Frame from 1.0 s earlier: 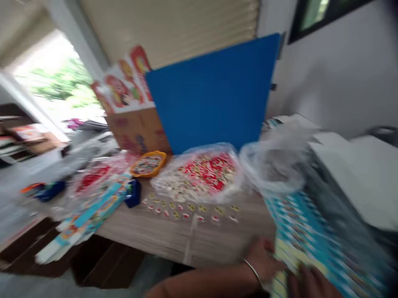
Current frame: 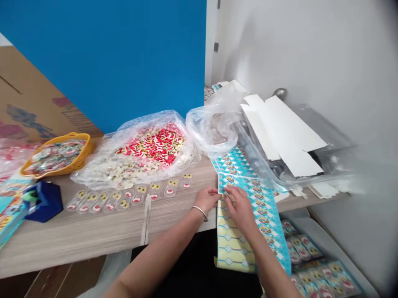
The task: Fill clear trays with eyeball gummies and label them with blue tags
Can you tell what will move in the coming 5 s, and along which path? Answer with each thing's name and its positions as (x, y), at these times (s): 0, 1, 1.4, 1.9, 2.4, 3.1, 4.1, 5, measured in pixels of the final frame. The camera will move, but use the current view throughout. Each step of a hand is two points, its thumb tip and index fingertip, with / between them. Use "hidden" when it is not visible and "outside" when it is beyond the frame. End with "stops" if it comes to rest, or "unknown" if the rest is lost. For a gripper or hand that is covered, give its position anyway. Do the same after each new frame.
clear tray of eyeball gummies: (187, 180) (187, 180) (187, 180) (187, 180) (187, 180) (188, 188) (192, 192) (193, 193)
blue sticker tag: hidden (228, 193) (223, 195) (227, 193) (214, 188) (151, 199) (181, 176) (185, 179)
left hand: (226, 196)/(222, 195) (224, 200)/(220, 197) (224, 198)/(222, 197) (221, 202)/(226, 200) (208, 191)/(215, 194) (149, 206)/(150, 209) (181, 181)/(181, 183) (184, 184)/(184, 186)
right hand: (230, 198)/(225, 192) (232, 189)/(228, 192) (224, 195)/(220, 196) (228, 188)/(227, 192) (215, 202)/(210, 198) (189, 199)/(188, 185) (198, 188)/(197, 181) (197, 192)/(196, 185)

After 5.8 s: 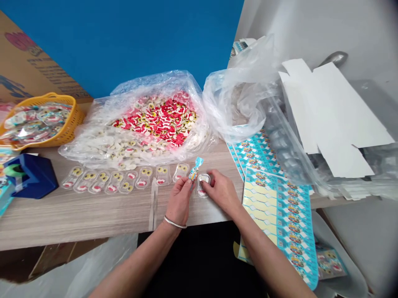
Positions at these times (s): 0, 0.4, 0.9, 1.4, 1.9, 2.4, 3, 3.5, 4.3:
clear tray of eyeball gummies: (203, 185) (203, 186) (203, 186) (204, 186) (188, 213) (164, 232) (151, 222) (157, 221) (169, 219)
blue sticker tag: (194, 173) (202, 186) (205, 194) (204, 185) (188, 211) (163, 229) (153, 221) (159, 219) (169, 217)
left hand: (194, 180)/(192, 181) (198, 191)/(199, 193) (202, 193)/(200, 199) (198, 182)/(198, 183) (182, 212)/(172, 213) (162, 231)/(157, 233) (146, 222)/(147, 217) (155, 217)/(156, 214) (163, 216)/(161, 210)
right hand: (204, 182)/(206, 175) (216, 180)/(214, 167) (212, 191)/(211, 190) (211, 183)/(208, 177) (198, 209)/(195, 206) (175, 223)/(172, 218) (168, 217)/(171, 208) (171, 221)/(174, 219) (179, 215)/(180, 199)

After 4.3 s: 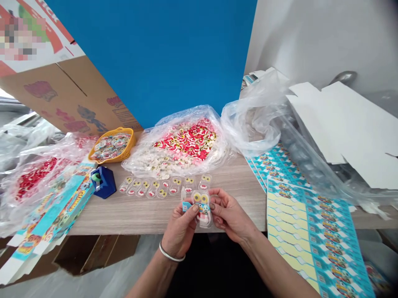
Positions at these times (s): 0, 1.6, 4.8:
clear tray of eyeball gummies: (202, 208) (213, 199) hidden
blue sticker tag: (201, 208) (212, 200) hidden
left hand: (198, 206)/(195, 203) (202, 198)/(202, 201) (217, 209)/(220, 216)
right hand: (210, 204)/(209, 197) (216, 199)/(215, 199) unknown

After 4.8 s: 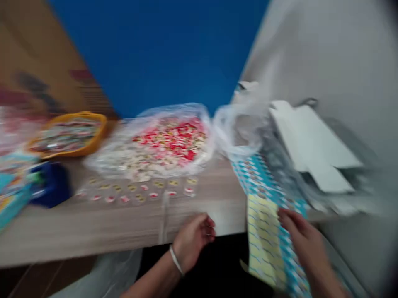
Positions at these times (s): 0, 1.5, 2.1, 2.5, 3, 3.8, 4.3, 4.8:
blue and yellow sticker sheet: hidden (255, 239) (259, 231) (252, 236) (259, 244) (256, 240) stops
blue sticker tag: hidden (234, 188) (234, 188) (234, 188) (230, 194) (228, 193) (233, 192) (274, 188)
left hand: (210, 216)/(212, 224) (232, 195)/(227, 192) (231, 197)/(226, 193) (230, 197)/(227, 192) (233, 199)/(228, 198) (233, 198)/(230, 196) (226, 197)/(224, 193) (236, 204)/(239, 195)

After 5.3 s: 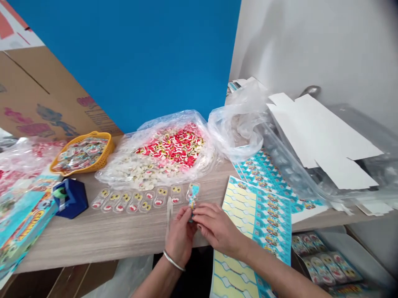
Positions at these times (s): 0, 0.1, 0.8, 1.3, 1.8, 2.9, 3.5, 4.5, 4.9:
clear tray of eyeball gummies: (192, 191) (192, 191) (192, 191) (192, 191) (190, 212) (186, 211) (188, 213) (162, 247) (174, 234)
blue sticker tag: (193, 199) (174, 202) (174, 211) (193, 219) (172, 247) (189, 226) (190, 211) (165, 246) (176, 231)
left hand: (192, 209)/(191, 209) (174, 208)/(172, 209) (171, 216)/(171, 218) (187, 221)/(186, 225) (167, 240)/(163, 241) (185, 221)/(182, 223) (184, 211)/(179, 212) (161, 249)/(161, 250) (171, 234)/(173, 233)
right hand: (202, 223)/(193, 217) (197, 213)/(192, 202) (196, 218)/(194, 200) (197, 218)/(197, 218) (195, 224)/(190, 203) (194, 224)/(195, 223) (196, 210)/(192, 204) (177, 240)/(179, 230) (184, 227)/(188, 230)

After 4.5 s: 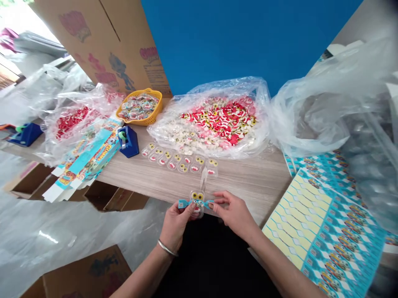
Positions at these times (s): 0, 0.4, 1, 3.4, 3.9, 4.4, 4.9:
blue and yellow sticker sheet: (323, 232) (323, 232) (323, 232) (323, 232) (315, 251) (327, 266) (311, 259)
clear tray of eyeball gummies: (197, 204) (220, 198) (235, 206) hidden hidden hidden hidden
blue sticker tag: (197, 204) (218, 197) (231, 203) hidden hidden hidden hidden
left hand: (197, 205)/(194, 206) (216, 197)/(215, 197) (234, 205)/(231, 204) (244, 195)/(237, 192) (268, 210)/(257, 204) (320, 190)/(304, 184) (292, 196)/(282, 184)
right hand: (210, 204)/(212, 197) (232, 196)/(230, 200) (238, 202)/(234, 202) (290, 213)/(278, 206) (389, 279)/outside (397, 289)/(392, 269) (309, 200)/(304, 194)

